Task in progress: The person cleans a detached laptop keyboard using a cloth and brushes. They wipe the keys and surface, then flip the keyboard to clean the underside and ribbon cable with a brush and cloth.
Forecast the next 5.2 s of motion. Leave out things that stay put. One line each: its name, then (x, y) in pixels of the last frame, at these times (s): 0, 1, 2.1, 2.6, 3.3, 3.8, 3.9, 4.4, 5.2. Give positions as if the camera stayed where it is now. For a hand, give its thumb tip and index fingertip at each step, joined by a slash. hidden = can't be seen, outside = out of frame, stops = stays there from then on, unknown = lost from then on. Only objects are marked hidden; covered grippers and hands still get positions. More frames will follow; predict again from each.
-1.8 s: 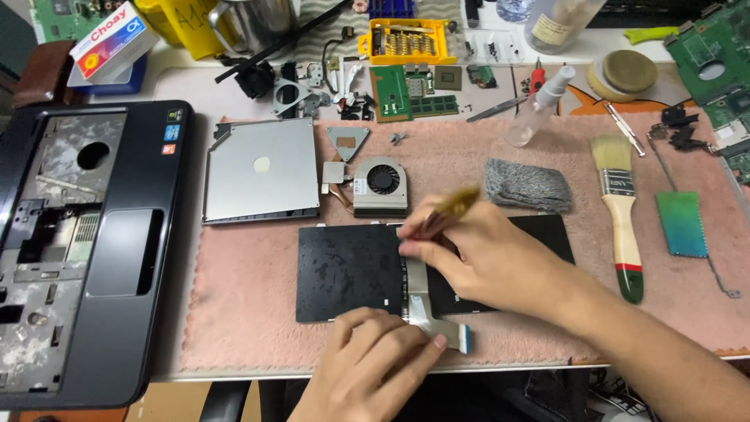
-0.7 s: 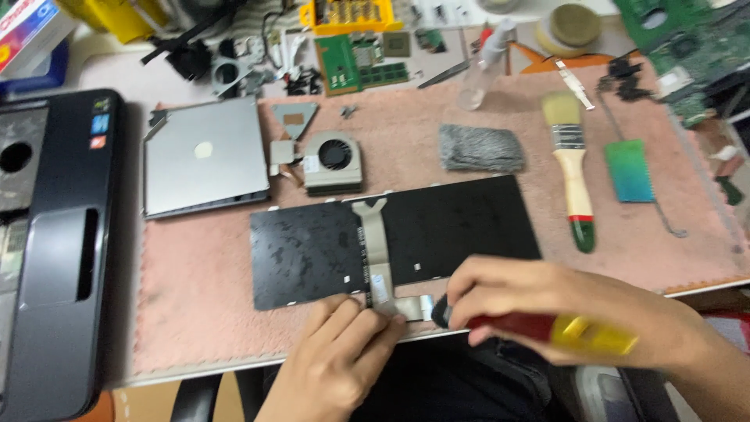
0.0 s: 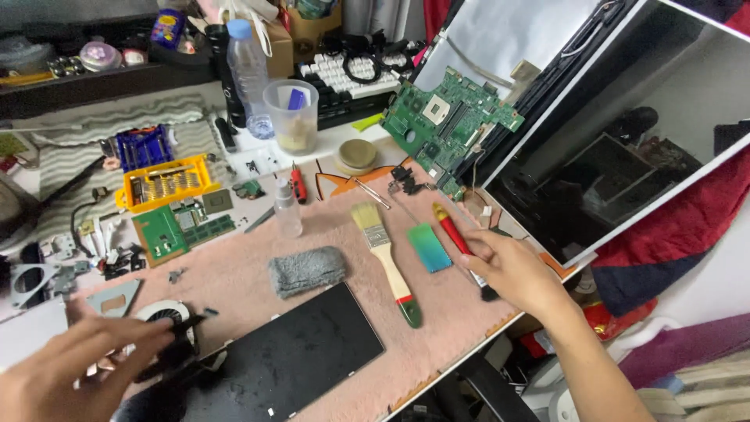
red-handled brush with gold tip: (464, 251) (488, 237) stops
folded gray cloth: (307, 270) (321, 251) (364, 296) (345, 305) (278, 345) (340, 327) (356, 319) (286, 353) (351, 352)
laptop keyboard's flat ribbon cable: (182, 346) (197, 329) (206, 309) (211, 301) (206, 299) (197, 305) (194, 304) (195, 303) (182, 307)
left hand: (165, 345)/(171, 323) (177, 303)/(176, 298) (188, 286)/(189, 278) (188, 272)/(188, 270) (186, 273)/(183, 269) (171, 279)/(167, 276) (166, 278)/(165, 275) (173, 273)/(170, 270) (155, 278)/(148, 274)
right hand: (459, 261)/(462, 238) (356, 233)/(349, 228) (404, 322)/(356, 273) (380, 337)/(335, 282) (333, 364)/(264, 322) (408, 345)/(325, 312) (418, 348)/(347, 303) (352, 377)/(279, 331) (423, 367)/(351, 329)

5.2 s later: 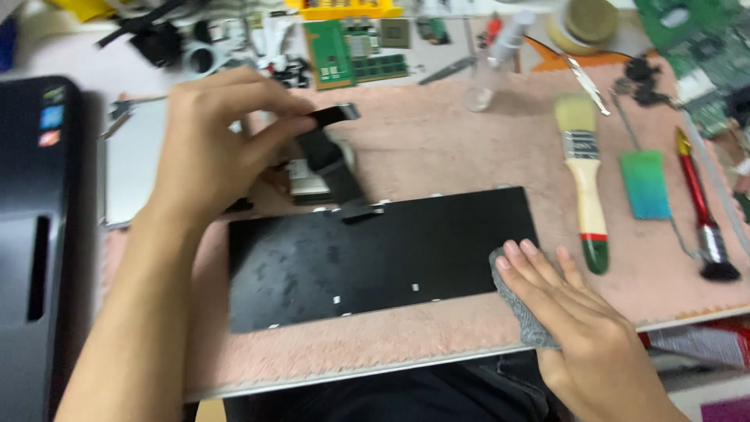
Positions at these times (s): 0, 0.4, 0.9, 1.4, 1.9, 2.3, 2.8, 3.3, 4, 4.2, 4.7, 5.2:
folded gray cloth: (524, 299) (408, 317) (272, 351) (390, 317) (334, 292) (249, 307) (387, 280) (363, 269) (255, 272) (242, 290) (431, 265) (414, 280)
laptop keyboard's flat ribbon cable: (332, 163) (328, 167) (330, 166) (322, 171) (321, 164) (329, 169) (326, 171) (320, 170) (322, 172) (323, 171) (341, 160) (346, 157)
left hand: (315, 118)/(310, 111) (317, 123)/(309, 116) (321, 119)/(314, 116) (310, 125)/(302, 120) (312, 117)/(305, 115) (318, 121)/(312, 115) (316, 121)/(306, 118) (312, 121)/(302, 119) (318, 118)/(304, 117) (320, 120)/(310, 115) (328, 114)/(322, 106) (331, 112)/(328, 102)
right hand: (568, 338)/(503, 263) (465, 336)/(374, 284) (327, 338)/(222, 314) (457, 347)/(355, 284) (383, 317)/(300, 258) (288, 330)/(215, 271) (431, 309)/(357, 248) (380, 305)/(349, 229) (276, 294)/(242, 225) (274, 319)/(222, 239) (481, 308)/(409, 228) (421, 279)/(371, 254)

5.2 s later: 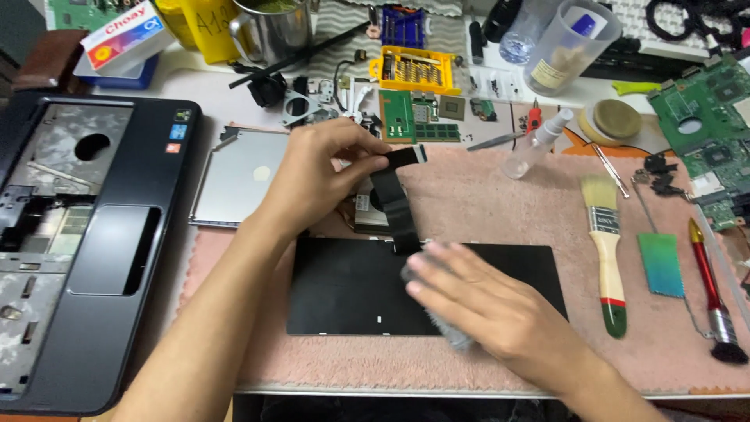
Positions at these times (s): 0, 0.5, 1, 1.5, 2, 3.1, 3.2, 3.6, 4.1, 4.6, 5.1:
folded gray cloth: (445, 311) (395, 234) (379, 240) (381, 230) (418, 239) (462, 245) (453, 248) (465, 233) (547, 203) (425, 251) (440, 287)
laptop keyboard's flat ribbon cable: (394, 199) (392, 193) (381, 207) (380, 205) (404, 193) (432, 232) (432, 230) (433, 227) (433, 265) (431, 283) (425, 269)
left hand: (387, 162)/(387, 154) (387, 166)/(387, 164) (377, 175)/(378, 178) (379, 181)/(391, 166) (397, 189)/(387, 215) (422, 194)/(460, 189) (425, 203)/(461, 201) (432, 208)/(450, 193) (432, 292)/(451, 274) (420, 316)/(432, 306) (419, 309)/(429, 296)
right hand: (451, 310)/(410, 283) (423, 277)/(383, 270) (404, 277)/(368, 268) (404, 269)/(370, 264) (412, 255)/(380, 247) (500, 264)/(447, 204) (486, 264)/(444, 207) (492, 265)/(460, 192) (546, 201)/(530, 197) (464, 260)/(406, 215) (483, 311)/(411, 265)

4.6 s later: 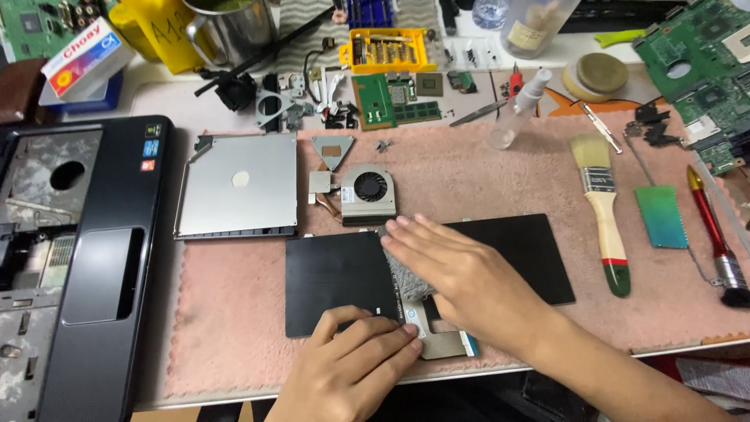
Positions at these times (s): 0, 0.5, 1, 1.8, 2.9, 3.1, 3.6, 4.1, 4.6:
folded gray cloth: (410, 274) (429, 312) (483, 354) (467, 225) (403, 274) (441, 321) (376, 209) (380, 167) (507, 173)
laptop keyboard's flat ribbon cable: (416, 316) (409, 299) (416, 293) (383, 189) (381, 168) (379, 166) (379, 169) (367, 165) (370, 161)
left hand: (407, 357)/(420, 341) (406, 346)/(416, 330) (418, 350)/(418, 332) (373, 175)/(364, 180) (373, 134)/(371, 139) (365, 132)/(364, 132) (365, 144)/(372, 148) (364, 141)/(370, 173) (362, 132)/(400, 144)
right hand: (453, 277)/(384, 239) (479, 330)/(395, 295) (508, 362)/(446, 352) (504, 248)/(447, 195) (452, 288)/(378, 247) (515, 346)/(402, 307) (398, 229)/(375, 231) (400, 196)/(372, 193) (494, 179)/(511, 122)

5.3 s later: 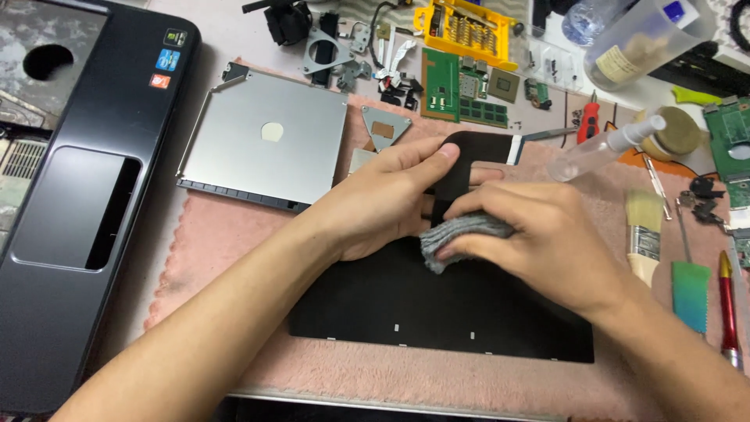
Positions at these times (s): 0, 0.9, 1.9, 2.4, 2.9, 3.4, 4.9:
folded gray cloth: (463, 238) (511, 178) (467, 300) (494, 302) (608, 308) (526, 284) (611, 334)
laptop keyboard's flat ribbon cable: (454, 179) (461, 196) (453, 194) (443, 200) (443, 200) (451, 196) (448, 186)
left hand: (457, 147)/(488, 165) (477, 144)/(513, 151) (461, 162)/(485, 153) (444, 165)/(469, 154) (444, 165)/(471, 146) (451, 161)/(464, 158) (449, 152)/(460, 151)
right hand: (437, 251)/(450, 222) (487, 151)/(510, 155) (489, 343)/(449, 309) (510, 327)/(482, 306) (642, 327)/(603, 301) (539, 296)/(511, 283) (647, 367)/(603, 334)

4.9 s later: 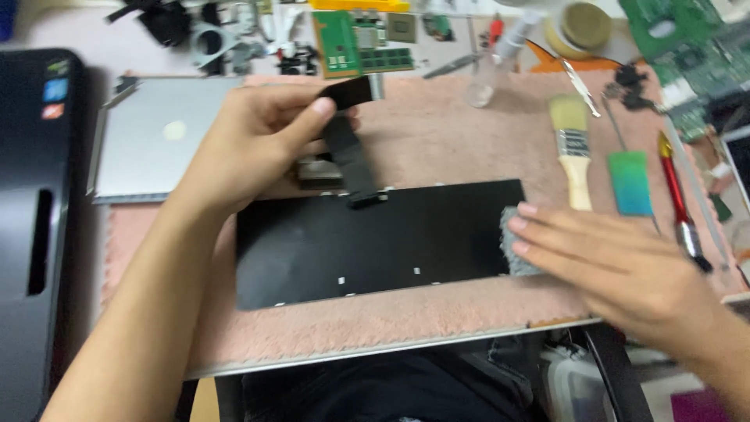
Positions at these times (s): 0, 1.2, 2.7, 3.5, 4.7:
folded gray cloth: (523, 241) (249, 294) (330, 254) (337, 220) (263, 403)
laptop keyboard's flat ribbon cable: (346, 143) (345, 141) (363, 152) (344, 139) (349, 156)
left hand: (330, 108)/(349, 106) (332, 110)/(319, 107) (347, 117)/(340, 119) (340, 123)/(331, 128) (341, 127)/(335, 134)
right hand: (560, 264)/(515, 243) (249, 292)/(234, 291) (376, 263)/(313, 254) (352, 227)/(320, 229) (292, 395)/(249, 399)

